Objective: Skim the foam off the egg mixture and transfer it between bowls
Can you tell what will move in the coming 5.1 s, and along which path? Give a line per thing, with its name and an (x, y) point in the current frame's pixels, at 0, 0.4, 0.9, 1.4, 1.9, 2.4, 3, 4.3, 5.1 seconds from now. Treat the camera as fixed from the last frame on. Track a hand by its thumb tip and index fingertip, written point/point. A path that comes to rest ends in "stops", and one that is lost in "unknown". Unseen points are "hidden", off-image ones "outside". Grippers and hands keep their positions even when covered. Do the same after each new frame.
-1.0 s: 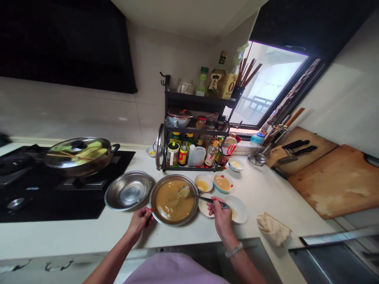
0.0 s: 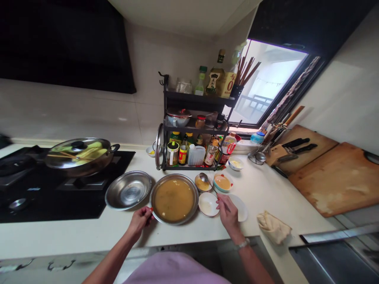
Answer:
small metal ladle: (213, 189) (190, 197) (197, 197) (206, 193) (217, 188) (189, 194) (194, 194) (203, 188) (194, 193)
right hand: (220, 200)/(216, 196) (199, 205)/(195, 202) (211, 198)/(209, 198) (222, 194)/(220, 195) (226, 194)/(224, 192) (198, 202)/(193, 199) (207, 195)/(204, 195) (211, 198)/(208, 194) (208, 193)/(205, 193)

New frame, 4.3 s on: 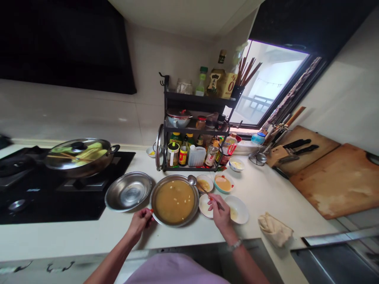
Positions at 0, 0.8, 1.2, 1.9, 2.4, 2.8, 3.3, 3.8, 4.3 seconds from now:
small metal ladle: (204, 190) (195, 195) (203, 194) (218, 188) (195, 198) (196, 198) (204, 196) (214, 190) (217, 187)
right hand: (212, 200)/(208, 196) (209, 195)/(206, 195) (218, 194)/(216, 195) (225, 198)/(222, 194) (205, 206)/(201, 202) (210, 198)/(208, 199) (218, 196)/(216, 197) (228, 192)/(228, 193) (224, 198)/(221, 194)

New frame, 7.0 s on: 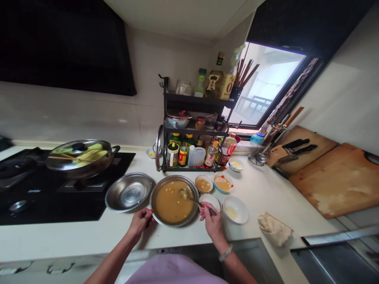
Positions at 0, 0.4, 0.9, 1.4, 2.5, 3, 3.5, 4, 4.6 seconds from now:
small metal ladle: (195, 202) (199, 199) (208, 194) (220, 190) (200, 199) (209, 194) (220, 187) (201, 200) (203, 199)
right hand: (205, 205)/(202, 203) (213, 200)/(211, 200) (223, 196)/(221, 196) (230, 195)/(228, 192) (214, 200)/(212, 200) (224, 195)/(223, 196) (229, 198)/(225, 193) (211, 209)/(206, 205) (218, 199)/(216, 200)

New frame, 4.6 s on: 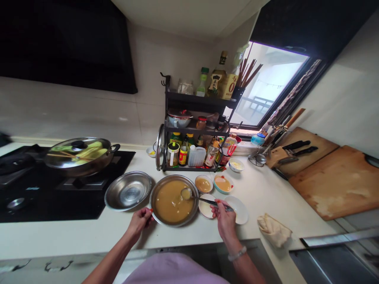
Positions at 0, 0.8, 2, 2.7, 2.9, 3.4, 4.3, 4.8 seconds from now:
small metal ladle: (203, 200) (238, 189) (200, 201) (220, 190) (221, 188) (204, 201) (214, 196) (203, 205)
right hand: (218, 200)/(216, 200) (247, 196)/(245, 193) (214, 203)/(213, 202) (232, 194)/(230, 193) (230, 200)/(227, 194) (216, 211)/(212, 207) (226, 199)/(226, 198) (211, 221)/(208, 214)

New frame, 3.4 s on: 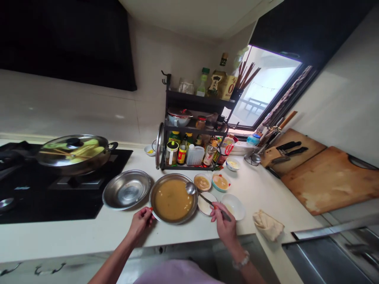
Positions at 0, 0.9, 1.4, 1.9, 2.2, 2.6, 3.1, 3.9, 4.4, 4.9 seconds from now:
small metal ladle: (205, 199) (214, 194) (204, 203) (196, 212) (200, 213) (236, 217) (245, 228) (194, 212) (202, 211) (240, 220)
right hand: (217, 208)/(212, 204) (226, 196)/(226, 196) (212, 217)/(209, 211) (209, 212)/(209, 210) (216, 213)/(216, 212) (253, 224)/(253, 220) (253, 241)/(250, 232) (205, 212)/(205, 210) (217, 213)/(217, 210) (256, 227)/(256, 223)

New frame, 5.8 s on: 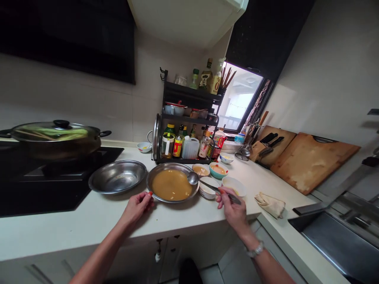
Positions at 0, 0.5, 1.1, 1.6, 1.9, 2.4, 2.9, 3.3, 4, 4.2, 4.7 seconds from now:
small metal ladle: (210, 187) (199, 187) (230, 182) (258, 193) (240, 188) (190, 187) (202, 183) (229, 181) (248, 188) (226, 187) (198, 188)
right hand: (223, 192)/(219, 189) (213, 181)/(211, 183) (249, 181)/(248, 182) (271, 197)/(267, 195) (253, 200)/(247, 195) (201, 185)/(199, 185) (216, 179)/(216, 181) (246, 180)/(246, 180) (258, 201)/(253, 197) (240, 195)/(236, 192) (211, 184)/(209, 187)

